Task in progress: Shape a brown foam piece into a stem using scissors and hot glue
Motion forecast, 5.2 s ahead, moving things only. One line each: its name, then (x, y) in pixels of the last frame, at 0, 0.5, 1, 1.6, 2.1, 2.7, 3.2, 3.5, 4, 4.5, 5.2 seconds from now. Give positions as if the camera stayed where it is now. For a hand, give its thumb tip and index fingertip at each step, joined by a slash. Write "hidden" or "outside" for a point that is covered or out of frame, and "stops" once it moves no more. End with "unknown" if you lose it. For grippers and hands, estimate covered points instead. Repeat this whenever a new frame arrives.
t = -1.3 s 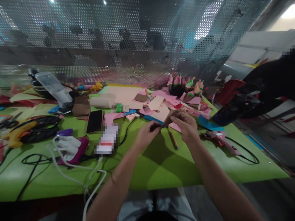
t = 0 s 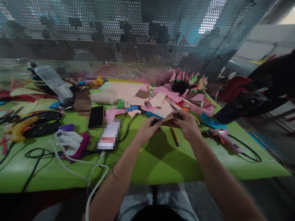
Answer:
right hand: (169, 119)/(170, 116) (169, 120)/(168, 116) (176, 120)/(175, 117) (174, 122)/(173, 120) (167, 120)/(169, 117) (170, 118)/(173, 115) (171, 117)/(173, 114) unknown

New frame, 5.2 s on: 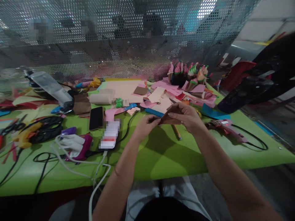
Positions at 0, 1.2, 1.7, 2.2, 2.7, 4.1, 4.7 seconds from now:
brown rolled foam piece: (167, 116) (165, 111) (166, 110) (166, 110) (165, 109) (162, 114) (162, 112)
left hand: (161, 120)/(162, 122) (159, 117)/(159, 120) (158, 118)/(161, 117) (159, 120)/(161, 119) (157, 119)/(159, 121) (160, 116)/(157, 121) (158, 115)/(157, 120)
right hand: (167, 115)/(169, 111) (168, 111)/(171, 109) (169, 109)/(171, 109) (170, 110)/(171, 110) (168, 110)/(171, 110) (164, 116)/(165, 115) (165, 115)/(166, 115)

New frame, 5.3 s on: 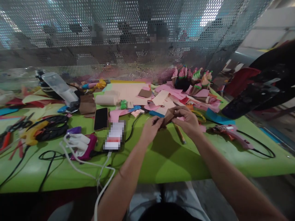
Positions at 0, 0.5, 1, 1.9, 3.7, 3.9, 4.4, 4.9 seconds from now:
right hand: (172, 119)/(173, 119) (174, 118)/(176, 119) (173, 112)/(172, 115) (172, 115)/(173, 116) (173, 114)/(173, 115) (172, 114)/(174, 116) (169, 118)/(172, 119) (170, 116)/(174, 117)

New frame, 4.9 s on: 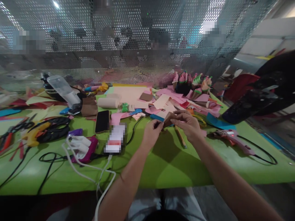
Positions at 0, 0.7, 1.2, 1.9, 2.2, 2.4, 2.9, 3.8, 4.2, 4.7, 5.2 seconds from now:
brown rolled foam piece: (169, 120) (171, 119) (171, 123) (166, 123) (167, 123) (167, 123) (169, 122) (170, 121) (170, 121) (172, 123) (176, 123)
left hand: (163, 123)/(164, 127) (169, 127)/(169, 127) (167, 128)/(170, 126) (170, 126)/(169, 126) (171, 126)/(169, 126) (173, 126)/(169, 126) (170, 123)/(174, 123) (169, 122)/(173, 126) (169, 121)/(172, 126) (170, 123)/(172, 128) (170, 124)/(172, 131)
right hand: (171, 120)/(175, 121) (172, 119)/(175, 120) (172, 121)/(173, 119) (161, 124)/(167, 126) (164, 123)/(167, 123) (166, 122)/(168, 124) (170, 123)/(170, 124) (170, 123)/(173, 125) (168, 125)/(173, 127) (172, 124)/(175, 126) (181, 120)/(184, 121)

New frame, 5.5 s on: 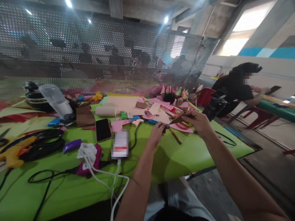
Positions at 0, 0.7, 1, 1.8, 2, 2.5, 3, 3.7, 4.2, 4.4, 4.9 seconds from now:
brown rolled foam piece: (176, 120) (176, 122) (176, 122) (177, 121) (177, 120) (176, 122) (172, 125) (172, 123) (173, 122) (173, 121) (173, 126)
left hand: (165, 124)/(167, 129) (168, 126)/(168, 129) (170, 127)/(167, 129) (168, 128)/(169, 128) (167, 126)/(170, 126) (169, 128)/(168, 128) (171, 128)/(171, 128) (169, 125)/(171, 129) (169, 125)/(170, 125) (168, 124)/(170, 123) (176, 131)/(175, 131)
right hand: (180, 117)/(182, 117) (181, 119)/(182, 120) (180, 119)/(182, 120) (182, 117)/(182, 119) (182, 117)/(182, 119) (181, 118)/(180, 120) (176, 120)/(176, 123) (175, 122)/(175, 122) (178, 120)/(177, 124) (180, 119)/(176, 122) (177, 125)/(174, 126)

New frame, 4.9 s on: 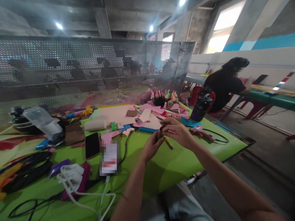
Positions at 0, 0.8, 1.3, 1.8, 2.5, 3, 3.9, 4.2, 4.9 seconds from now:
brown rolled foam piece: (160, 133) (162, 131) (161, 131) (159, 130) (161, 129) (161, 130) (161, 126) (160, 127) (161, 131)
left hand: (165, 137)/(164, 137) (161, 135)/(161, 132) (159, 135)/(160, 133) (159, 133)/(160, 132) (158, 134)/(160, 134) (159, 132)/(160, 133) (151, 131)/(151, 134) (152, 131)/(151, 134) (158, 132)/(161, 135)
right hand: (162, 132)/(161, 134) (164, 133)/(163, 135) (163, 136)/(162, 133) (160, 131)/(160, 131) (161, 132)/(160, 133) (162, 130)/(163, 133) (165, 124)/(163, 123) (164, 125)/(164, 125) (159, 132)/(159, 133)

